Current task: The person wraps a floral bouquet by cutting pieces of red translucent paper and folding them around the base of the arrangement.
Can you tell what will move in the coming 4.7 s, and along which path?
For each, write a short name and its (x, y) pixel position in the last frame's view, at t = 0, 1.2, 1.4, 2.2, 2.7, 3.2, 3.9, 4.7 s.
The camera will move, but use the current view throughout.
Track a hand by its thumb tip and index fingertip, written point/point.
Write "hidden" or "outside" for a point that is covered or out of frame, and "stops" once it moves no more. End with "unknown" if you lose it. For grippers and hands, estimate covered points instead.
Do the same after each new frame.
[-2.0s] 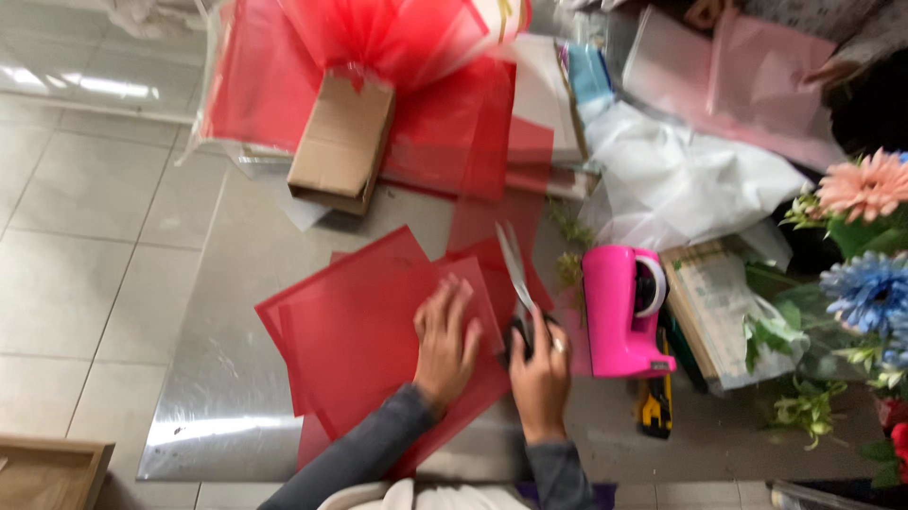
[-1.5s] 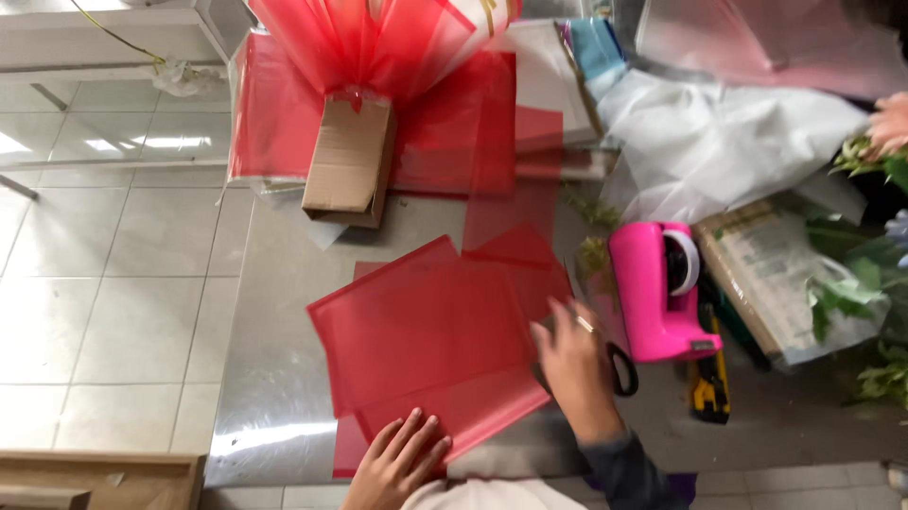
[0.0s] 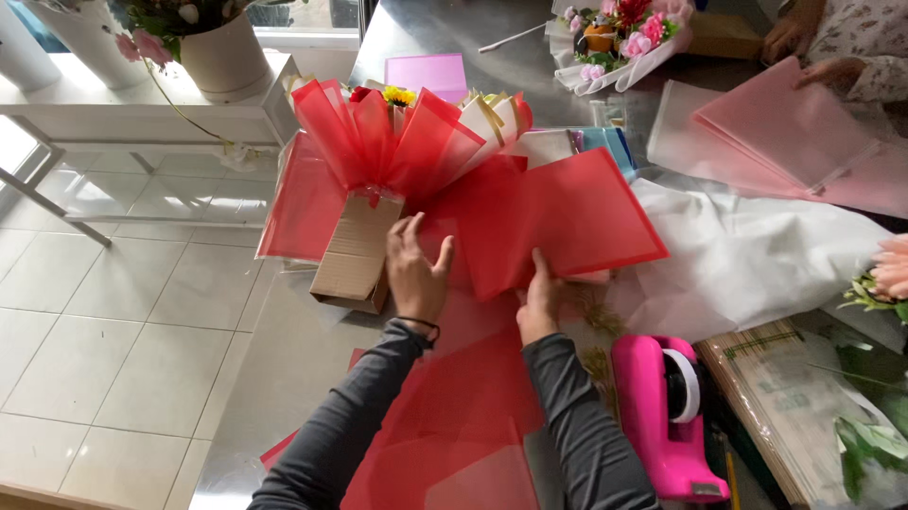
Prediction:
red-wrapped bouquet with cardboard base: (390, 170) (340, 336) (336, 330) (239, 354) (468, 354) (480, 348) stops
long red translucent paper piece: (475, 475) (475, 475) (489, 509) outside outside outside outside outside
red translucent paper sheet: (567, 222) (534, 245) stops
left hand: (449, 238)/(419, 213) (358, 471)/(275, 438) (347, 475)/(274, 437) (281, 478)/(179, 466) (449, 508)/(385, 438) outside outside (334, 461)/(336, 456)
right hand: (535, 240)/(547, 257) (509, 484)/(513, 418) (556, 459)/(574, 424) outside outside outside outside outside

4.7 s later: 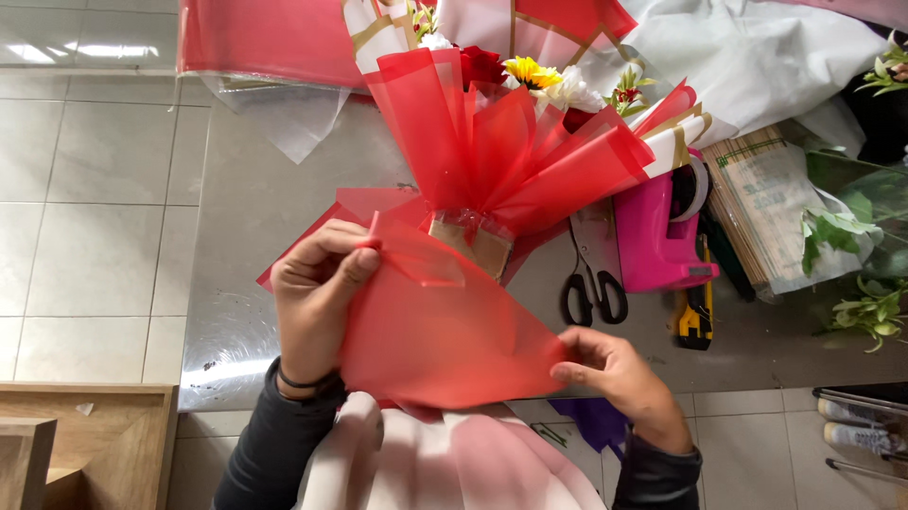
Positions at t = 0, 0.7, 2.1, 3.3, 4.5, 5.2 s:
long red translucent paper piece: (440, 323) (472, 319) (460, 216) (479, 204) (498, 221) (515, 287)
left hand: (374, 251)/(375, 247) (333, 243)/(339, 245) (391, 204)/(419, 192) (481, 235)/(474, 181) (479, 245)/(476, 173) (543, 263)/(548, 241)
right hand: (549, 370)/(549, 359) (595, 333)/(584, 319) (520, 221)/(512, 207) (508, 232)/(498, 198) (504, 244)/(523, 200) (536, 289)/(526, 214)

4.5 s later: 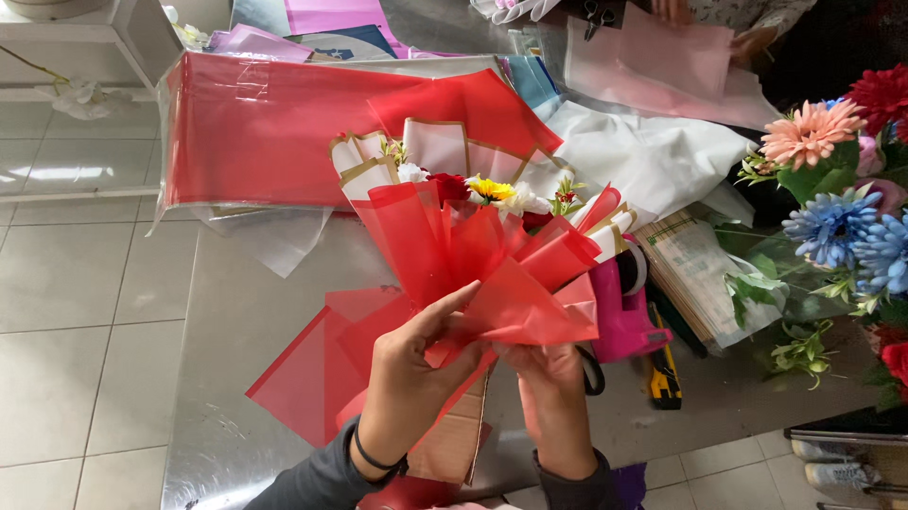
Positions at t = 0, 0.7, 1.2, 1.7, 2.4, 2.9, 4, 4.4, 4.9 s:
long red translucent paper piece: (497, 323) (518, 380) (523, 390) (514, 391) (509, 415) (517, 410) (520, 395) (555, 372) (576, 339)
left hand: (484, 346)/(476, 287) (537, 355)/(537, 334) (532, 370)/(540, 350) (490, 385)/(518, 369) (521, 379)/(528, 368) (537, 377)/(535, 378) (529, 378)/(526, 383) (514, 402)/(480, 405) (447, 400)/(445, 344)
right hand: (503, 342)/(512, 302) (539, 380)/(516, 313) (712, 328)/(697, 299) (620, 370)/(581, 359) (587, 328)/(553, 317) (566, 323)/(564, 310) (562, 303)/(579, 337) (643, 251)/(662, 309) (708, 229)/(730, 287)

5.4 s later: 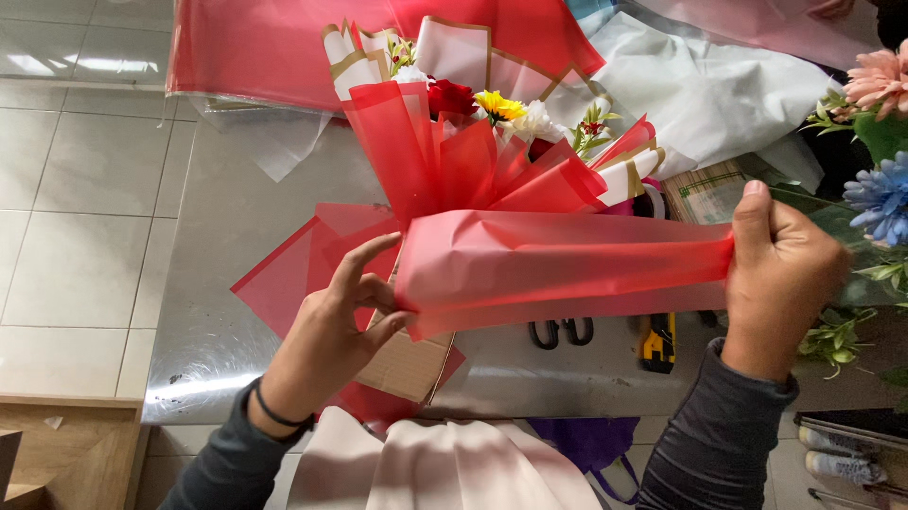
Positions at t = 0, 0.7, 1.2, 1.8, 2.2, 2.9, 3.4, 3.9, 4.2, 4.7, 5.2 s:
long red translucent paper piece: (560, 269) (463, 361) (451, 363) (581, 267) (456, 356) (462, 333) (454, 345) (489, 284) (465, 239) (330, 193) (361, 185)
left hand: (412, 320)/(398, 241) (548, 354)/(541, 345) (540, 349)/(528, 353) (450, 336)/(431, 337) (554, 327)/(568, 221) (563, 282)/(547, 288) (554, 279)/(495, 296) (552, 375)/(588, 374) (565, 377)/(533, 395) (485, 305)/(476, 324) (508, 302)/(502, 307)
right hand: (757, 185)/(759, 258) (589, 209)/(595, 261) (560, 206)/(609, 267) (771, 124)/(755, 209) (572, 193)/(607, 259) (591, 239)/(583, 230) (564, 188)/(613, 249) (539, 478)/(572, 412) (507, 460)/(560, 409) (682, 289)/(671, 284) (656, 271)/(651, 290)

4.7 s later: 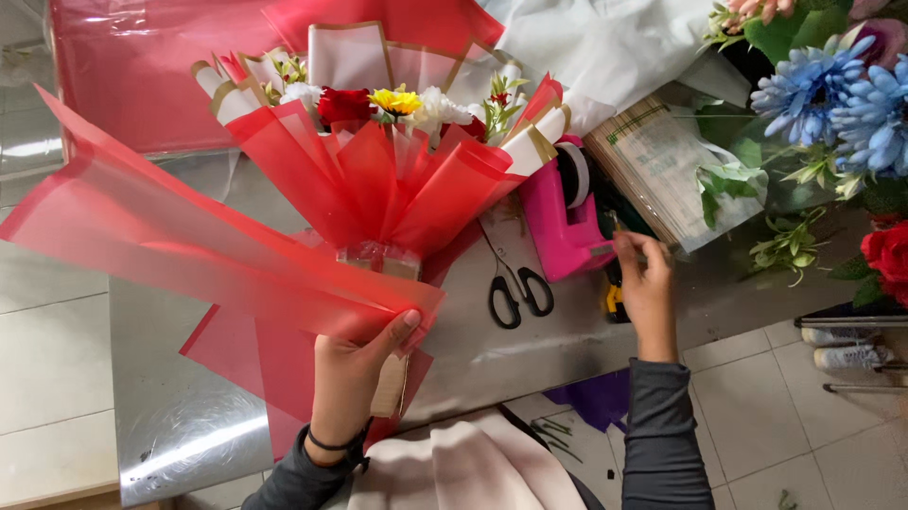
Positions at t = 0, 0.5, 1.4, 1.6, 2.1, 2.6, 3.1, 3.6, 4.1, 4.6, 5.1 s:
long red translucent paper piece: (213, 248) (245, 231) (197, 301) (201, 311) (190, 307) (213, 298) (228, 288) (235, 261) (218, 278) (286, 266) (323, 313)
left hand: (414, 315)/(410, 336) (437, 305)/(433, 311) (414, 317)/(409, 286) (434, 280)/(417, 291) (434, 284)/(428, 306) (438, 286)/(420, 291) (442, 283)/(423, 293) (450, 286)/(435, 312) (445, 302)/(434, 304) (433, 328)/(444, 308) (345, 422)/(372, 476)
right hand: (622, 240)/(615, 237) (594, 229)/(597, 248) (554, 287)/(550, 283) (468, 304)/(513, 235) (468, 277)/(499, 242) (599, 230)/(608, 238) (615, 267)/(610, 278) (466, 309)/(489, 236) (452, 321)/(460, 297) (459, 343)/(460, 330) (439, 463)/(419, 463)

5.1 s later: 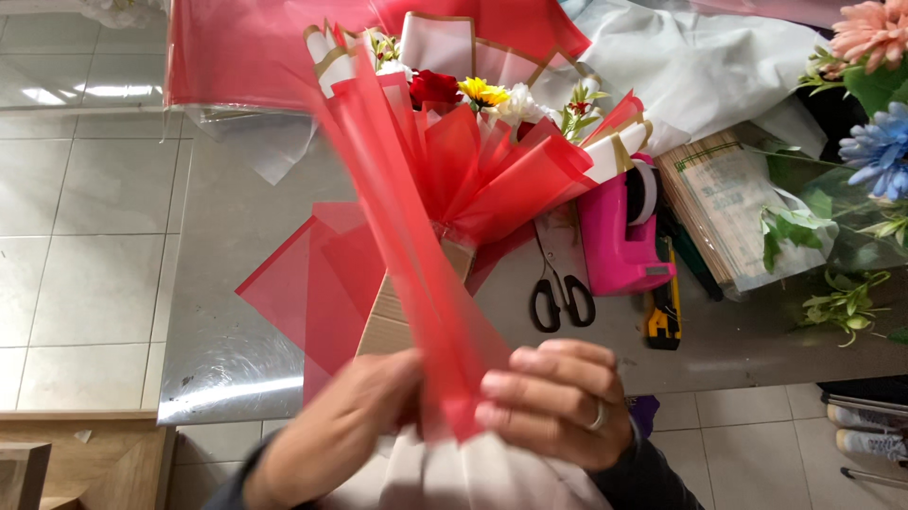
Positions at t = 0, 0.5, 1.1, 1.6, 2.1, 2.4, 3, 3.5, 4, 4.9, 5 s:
long red translucent paper piece: (411, 255) (390, 339) (403, 345) (411, 340) (398, 341) (394, 345) (398, 348) (396, 344) (391, 345) (394, 347) (399, 348)
left hand: (416, 356)/(425, 417) (425, 229)/(428, 231) (437, 232)/(426, 222) (435, 237)/(432, 233) (415, 235)/(387, 226) (415, 226)/(401, 227) (436, 226)/(403, 222) (440, 224)/(402, 222) (438, 228)/(399, 226) stops
right hand: (497, 413)/(479, 408) (443, 250)/(446, 235) (448, 228)/(454, 225) (448, 222)/(463, 212) (437, 245)/(428, 225) (439, 249)/(428, 225) (477, 246)/(473, 228) (657, 236)/(646, 246) (682, 295)/(667, 303) (447, 221)/(460, 240) (448, 219)/(458, 240)

